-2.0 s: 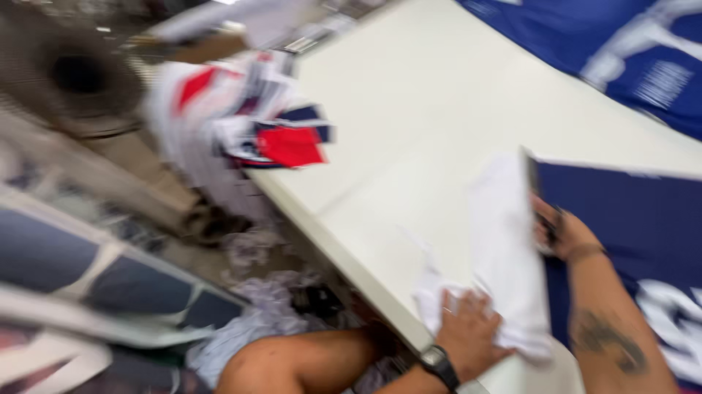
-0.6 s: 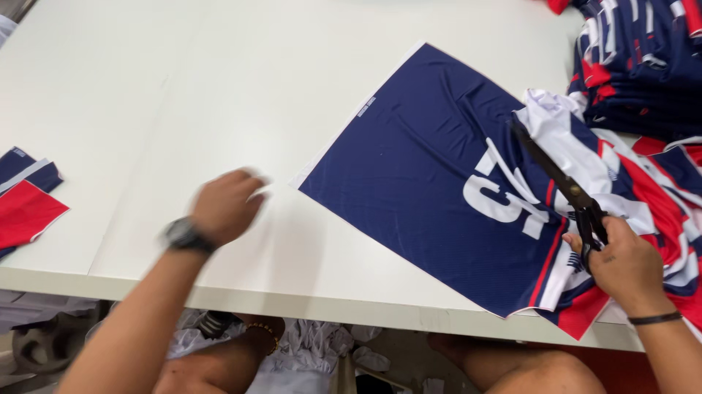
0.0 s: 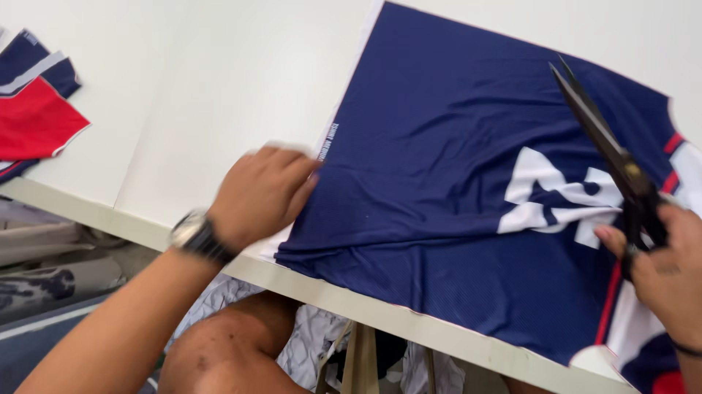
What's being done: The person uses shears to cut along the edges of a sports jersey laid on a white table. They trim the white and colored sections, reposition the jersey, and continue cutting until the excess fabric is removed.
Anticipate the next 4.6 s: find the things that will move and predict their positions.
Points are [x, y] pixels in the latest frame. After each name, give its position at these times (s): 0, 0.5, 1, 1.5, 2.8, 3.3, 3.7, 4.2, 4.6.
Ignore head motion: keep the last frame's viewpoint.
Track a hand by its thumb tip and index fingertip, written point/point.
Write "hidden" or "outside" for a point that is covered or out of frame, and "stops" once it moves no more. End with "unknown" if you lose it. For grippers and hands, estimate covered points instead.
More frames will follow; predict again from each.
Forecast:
black-handled shears: [627, 175] [607, 182] [585, 190] outside [408, 348] [406, 349] [401, 351] [398, 325] [398, 325]
navy number 25 jersey panel: [483, 186] [491, 153] [499, 122] [499, 122] [494, 173] [488, 171] [487, 158] [488, 147] [486, 142]
thin white fabric strip: hidden hidden [346, 257] [346, 257] [339, 245] [334, 246] [332, 245] stops
right hand: [597, 235]/[642, 231] [569, 192]/[610, 182] [579, 240]/[624, 216] outside outside outside outside [401, 366]/[405, 389] [396, 361]/[407, 391]

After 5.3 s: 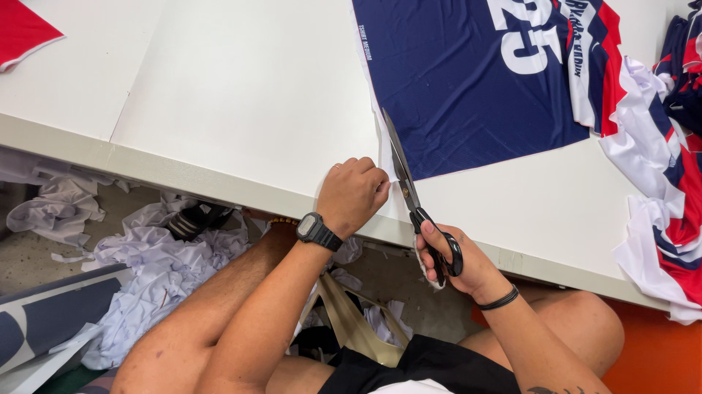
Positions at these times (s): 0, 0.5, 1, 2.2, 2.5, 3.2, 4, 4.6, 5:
black-handled shears: [412, 202] [409, 200] [406, 182] [400, 168] [401, 164] [398, 162] [392, 138] [387, 120] [385, 119]
navy number 25 jersey panel: [479, 68] [480, 65] [481, 59] [482, 54] [484, 56] [484, 55] [483, 51] [480, 50] [485, 44]
thin white fabric strip: [382, 142] [381, 141] [379, 133] [376, 128] [377, 128] [376, 128] [374, 121] [371, 115] [367, 111]
right hand: [426, 222]/[421, 247] [415, 223]/[421, 247] [420, 197]/[413, 226] [411, 176]/[406, 207] [415, 170]/[408, 204] [406, 168]/[405, 200] [396, 149]/[402, 179] [400, 121]/[396, 160] [389, 126]/[392, 159]

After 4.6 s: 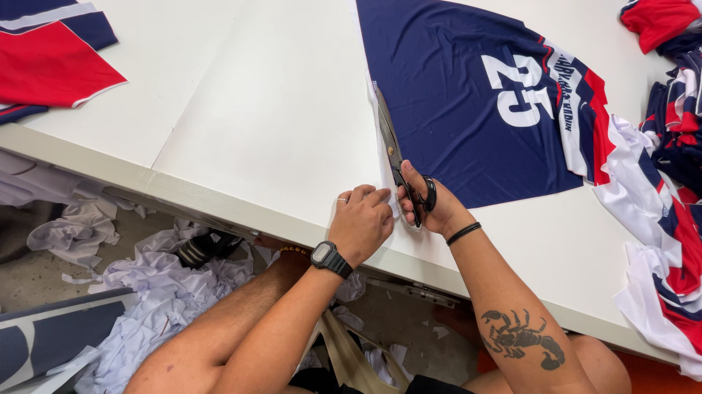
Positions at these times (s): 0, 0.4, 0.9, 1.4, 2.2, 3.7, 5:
black-handled shears: [396, 160] [394, 159] [401, 166] [397, 151] [396, 145] [387, 119] [385, 115]
thin white fabric strip: [382, 155] [379, 152] [362, 108] [370, 113] [368, 107] [367, 100] [365, 93]
left hand: [390, 219]/[388, 215] [387, 210]/[383, 209] [358, 120]/[353, 110] [364, 119]/[358, 122] [362, 118]/[358, 123] [362, 120]/[359, 123] [360, 122]/[362, 110]
right hand: [408, 161]/[404, 195] [397, 165]/[400, 193] [411, 173]/[404, 208] [408, 159]/[403, 193] [406, 148]/[402, 185] [390, 119]/[395, 152] [389, 115]/[395, 147]

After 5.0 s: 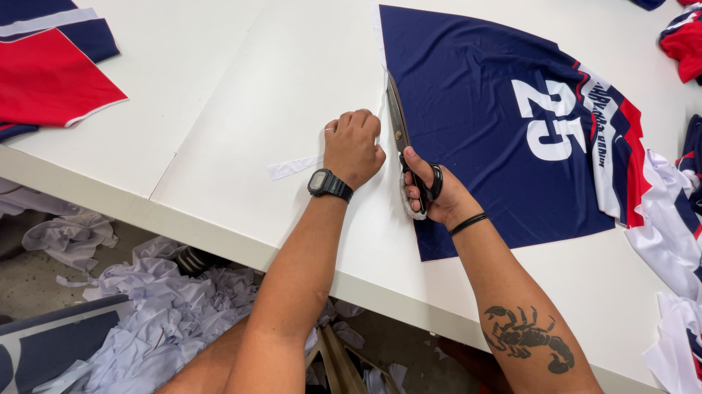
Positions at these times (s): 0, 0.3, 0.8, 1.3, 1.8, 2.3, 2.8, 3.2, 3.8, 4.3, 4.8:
black-handled shears: [403, 144] [402, 135] [399, 129] [398, 120] [396, 114] [394, 106] [393, 95] [393, 93] [392, 91] [390, 78] [389, 72]
thin white fabric strip: [381, 115] [377, 108] [378, 107] [379, 106] stops
right hand: [407, 146]/[410, 179] [414, 133]/[409, 169] [407, 129]/[407, 162] [409, 114]/[404, 148] [405, 108]/[402, 143] [401, 99]/[400, 131] [406, 86]/[401, 123] [408, 82]/[398, 125] [397, 84]/[399, 115] [403, 64]/[397, 104] [399, 59]/[395, 99]

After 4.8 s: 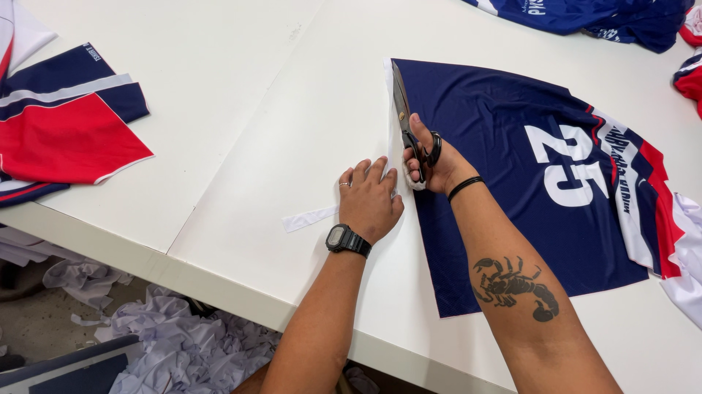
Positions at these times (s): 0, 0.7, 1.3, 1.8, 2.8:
black-handled shears: [405, 125] [402, 115] [427, 132] [655, 327] hidden
navy number 25 jersey panel: [524, 175] [524, 175] [524, 175] [524, 175] [509, 192]
thin white fabric strip: [392, 151] [391, 149] [379, 161] [335, 187] hidden
left hand: [394, 199]/[392, 173] [391, 199]/[389, 173] [374, 186]/[374, 183] [305, 220]/[295, 218] [399, 287]/[395, 282]
right hand: [414, 114]/[411, 149] [403, 104]/[405, 132] [431, 157]/[429, 182] [622, 358]/[642, 376] [600, 319]/[613, 314]

